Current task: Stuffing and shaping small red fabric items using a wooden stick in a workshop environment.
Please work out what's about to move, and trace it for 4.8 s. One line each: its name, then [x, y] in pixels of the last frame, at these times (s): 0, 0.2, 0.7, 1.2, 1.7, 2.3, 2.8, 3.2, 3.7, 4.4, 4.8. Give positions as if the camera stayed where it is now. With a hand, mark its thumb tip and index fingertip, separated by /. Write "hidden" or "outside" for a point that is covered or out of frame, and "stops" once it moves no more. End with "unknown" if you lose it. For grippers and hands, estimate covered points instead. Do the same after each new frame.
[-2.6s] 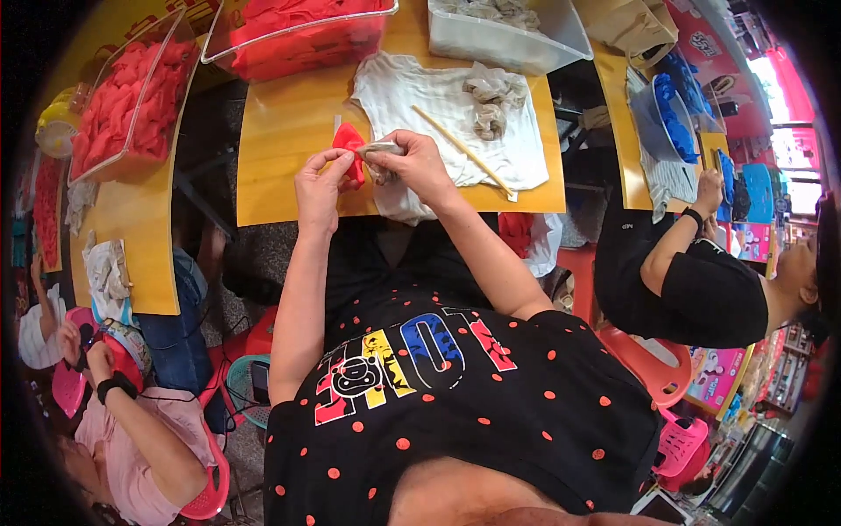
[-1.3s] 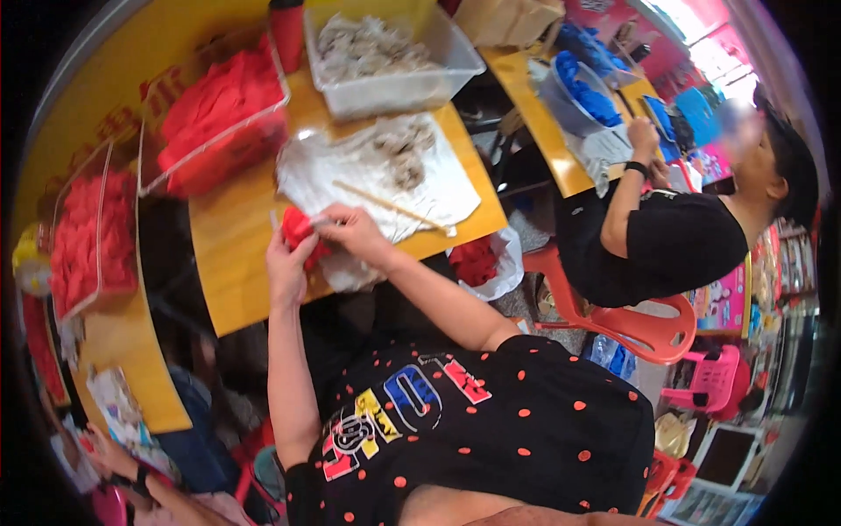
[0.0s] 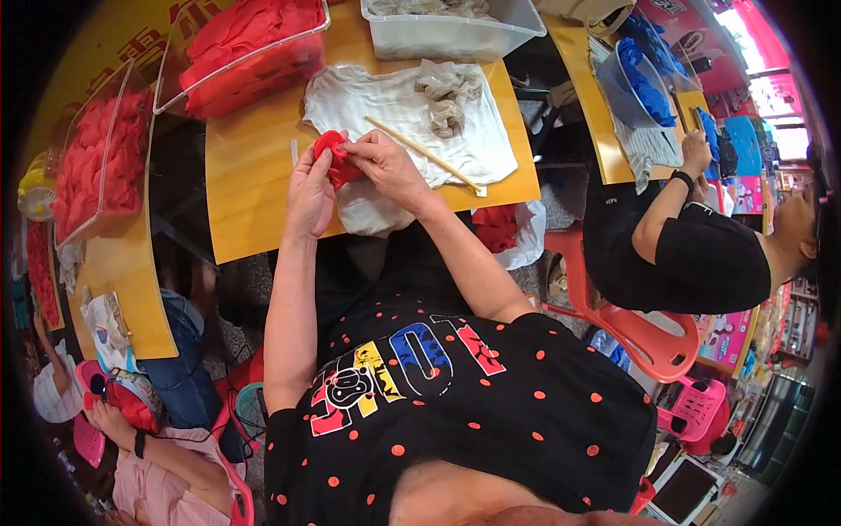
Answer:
small red fabric pouch: [335, 156] [340, 153] [340, 145] [339, 145] [337, 149] [325, 163] [336, 168] [329, 176] [344, 177] [332, 171] [344, 168]
gray-brown stuffing sachet: hidden hidden [354, 184] [352, 183] [336, 185] [341, 184] [361, 197] [360, 207] [370, 168] [357, 206] [364, 199]
left hand: [326, 149]/[336, 132] [331, 149]/[341, 131] [330, 140]/[347, 134] [329, 140]/[345, 139] [323, 145]/[341, 138] [315, 154]/[334, 150] [329, 163]/[337, 159] [340, 182]/[336, 166] [357, 186]/[349, 169] [335, 171]/[335, 163] [354, 184]/[356, 178]
right hand: [353, 159]/[343, 150] [355, 156]/[346, 148] [354, 148]/[353, 139] [354, 150]/[353, 140] [352, 206]/[338, 162] [349, 182]/[351, 152] [349, 180]/[351, 181] [349, 178]/[346, 177] [355, 168]/[355, 165] [346, 178]/[339, 174] [357, 168]/[354, 158]

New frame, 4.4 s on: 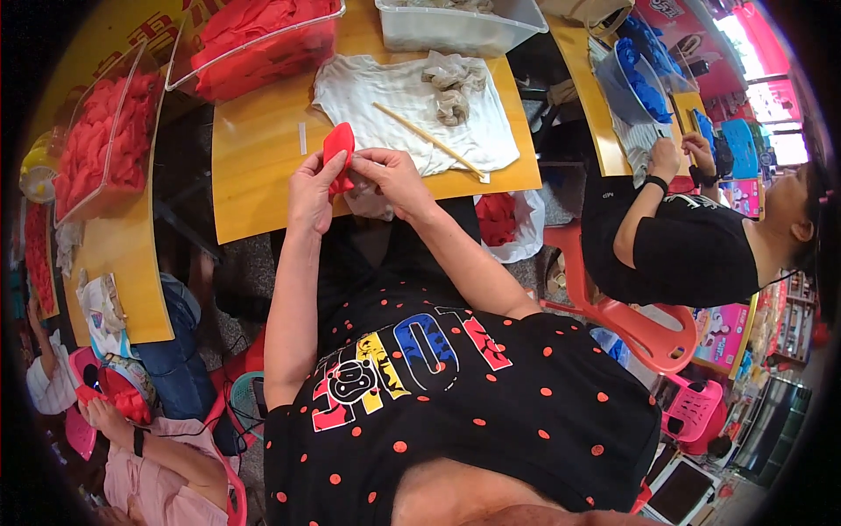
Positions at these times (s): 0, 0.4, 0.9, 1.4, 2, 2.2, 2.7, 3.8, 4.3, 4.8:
small red fabric pouch: [339, 154] [351, 151] [358, 156] [341, 169] [347, 165] [343, 162] [345, 144] [359, 140] [333, 153] [328, 152]
gray-brown stuffing sachet: [363, 188] [369, 183] [376, 173] [355, 150] [375, 155] [371, 153] [371, 149] hidden [360, 152] [353, 156]
left hand: [343, 154]/[342, 146] [361, 167]/[363, 162] [356, 181]/[371, 151] [338, 154]/[342, 143] [328, 145]/[329, 140] [320, 142]/[324, 137] [330, 138]/[319, 130] [357, 157]/[353, 150] [331, 145]/[334, 136] [329, 149]/[333, 141]
right hand: [353, 161]/[346, 157] [364, 151]/[360, 142] [379, 137]/[369, 141] [364, 173]/[363, 139] [368, 148]/[364, 145] [364, 155]/[362, 146] [359, 151]/[358, 145] [362, 151]/[367, 141] [358, 146]/[358, 142] [351, 150]/[349, 144]

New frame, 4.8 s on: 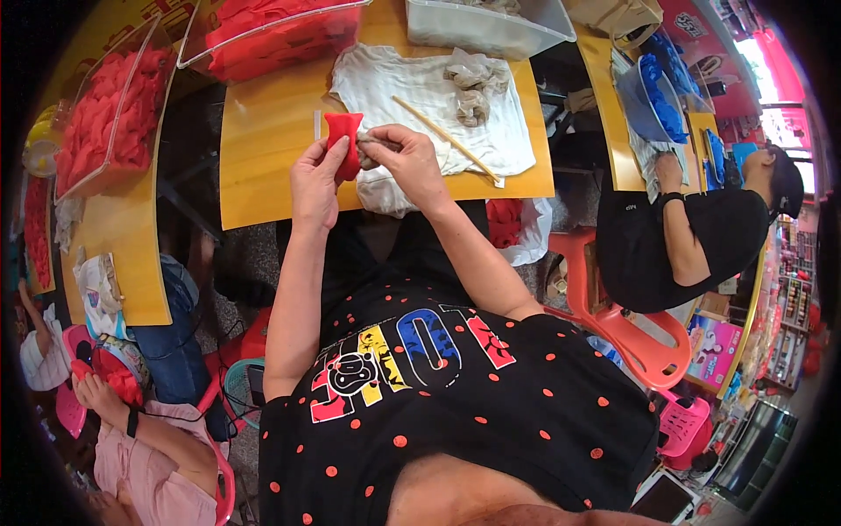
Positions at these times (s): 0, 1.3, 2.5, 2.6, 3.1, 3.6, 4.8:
small red fabric pouch: [344, 143] [344, 159] [342, 161] [349, 156] [343, 154] [342, 158] [297, 158]
gray-brown stuffing sachet: [369, 150] hidden [366, 154] [368, 143] [362, 157] [371, 152] [314, 154]
left hand: [345, 140]/[350, 132] [343, 139]/[346, 133] [338, 139]/[352, 133] [341, 137]/[357, 130] [334, 141]/[343, 132] [331, 143]/[352, 130] [269, 182]/[256, 162]
right hand: [368, 143]/[367, 137] [363, 164]/[360, 153] [360, 174]/[352, 162] [363, 169]/[353, 155] [364, 165]/[368, 149] [359, 169]/[358, 153] [326, 162]/[304, 144]

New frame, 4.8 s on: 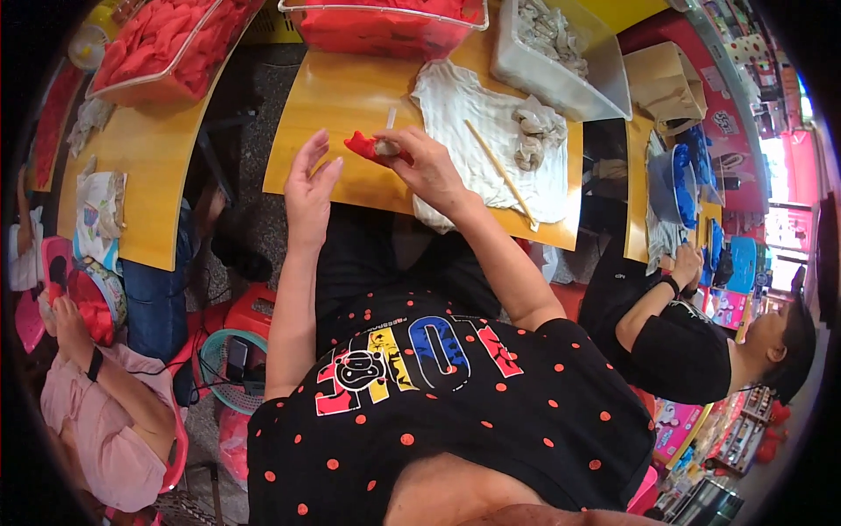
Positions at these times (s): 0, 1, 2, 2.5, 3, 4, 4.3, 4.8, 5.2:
small red fabric pouch: [368, 147] [371, 168] [373, 174] [365, 176] [382, 143] [372, 183] [376, 167] [388, 153] [385, 149]
gray-brown stuffing sachet: [386, 149] [373, 158] [377, 165] hidden hidden hidden hidden hidden hidden
left hand: [334, 160]/[324, 136] [348, 160]/[350, 153] [349, 167]/[351, 159] [338, 166]/[340, 155] [287, 182]/[293, 175] [353, 175]/[355, 163] [291, 177]/[292, 162] [308, 207]/[323, 202] [359, 205]/[350, 183]
right hand: [394, 161]/[381, 136] [385, 177]/[382, 152] [380, 186]/[379, 167] [379, 194]/[371, 172] [399, 144]/[395, 106] [386, 192]/[385, 179] [397, 167]/[394, 148] [402, 142]/[398, 118] [394, 143]/[398, 117]

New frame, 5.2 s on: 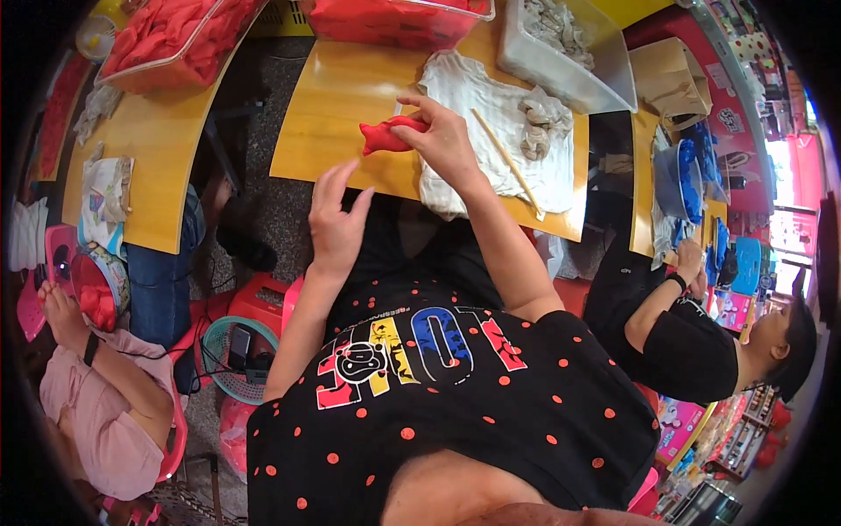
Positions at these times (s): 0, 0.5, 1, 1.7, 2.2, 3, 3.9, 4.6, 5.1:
small red fabric pouch: [390, 135] [355, 167] [382, 141] [381, 171] [391, 134] [382, 162] [380, 143] [376, 178] [381, 196]
left hand: [365, 190]/[356, 168] [356, 165]/[356, 153] [326, 190]/[336, 180] [372, 179]/[373, 162] [320, 176]/[323, 166] [377, 167]/[379, 152] [342, 174]/[359, 170] [360, 171]/[360, 161] [346, 167]/[367, 169]
right hand: [399, 130]/[404, 104] [379, 176]/[378, 160] [404, 145]/[410, 138] [390, 180]/[389, 162] [400, 134]/[405, 133] [386, 161]/[390, 151] [400, 152]/[400, 143] [398, 181]/[397, 170] [399, 204]/[396, 193]

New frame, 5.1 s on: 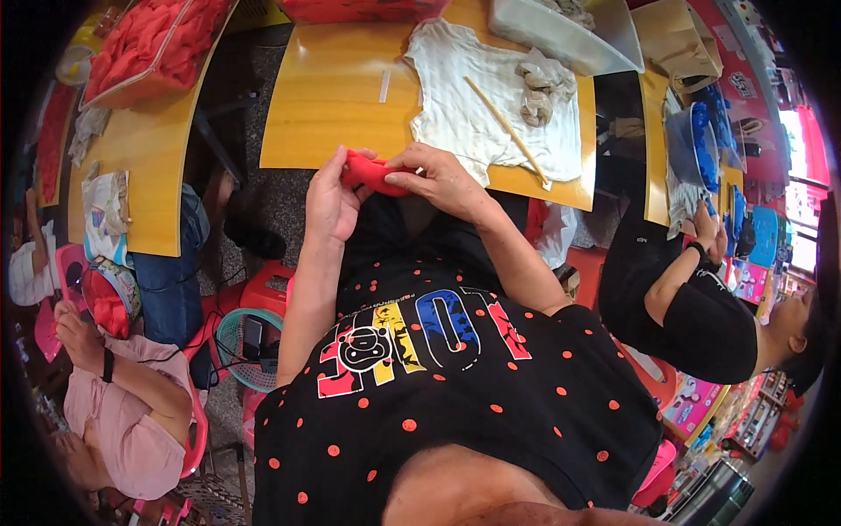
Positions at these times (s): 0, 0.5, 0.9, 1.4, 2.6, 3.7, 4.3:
small red fabric pouch: [374, 175] [412, 99] [388, 120] [389, 150] [395, 206] hidden hidden
left hand: [336, 149]/[359, 149] [315, 162]/[336, 157] [329, 166]/[343, 161] [360, 154]/[363, 142] [383, 206]/[384, 190] [357, 206]/[367, 200] [364, 206]/[379, 201]
right hand: [394, 182]/[390, 171] [422, 95]/[411, 73] [401, 111]/[396, 89] [396, 141]/[392, 117] [419, 219]/[420, 209] [545, 265]/[545, 255] [571, 66]/[555, 56]

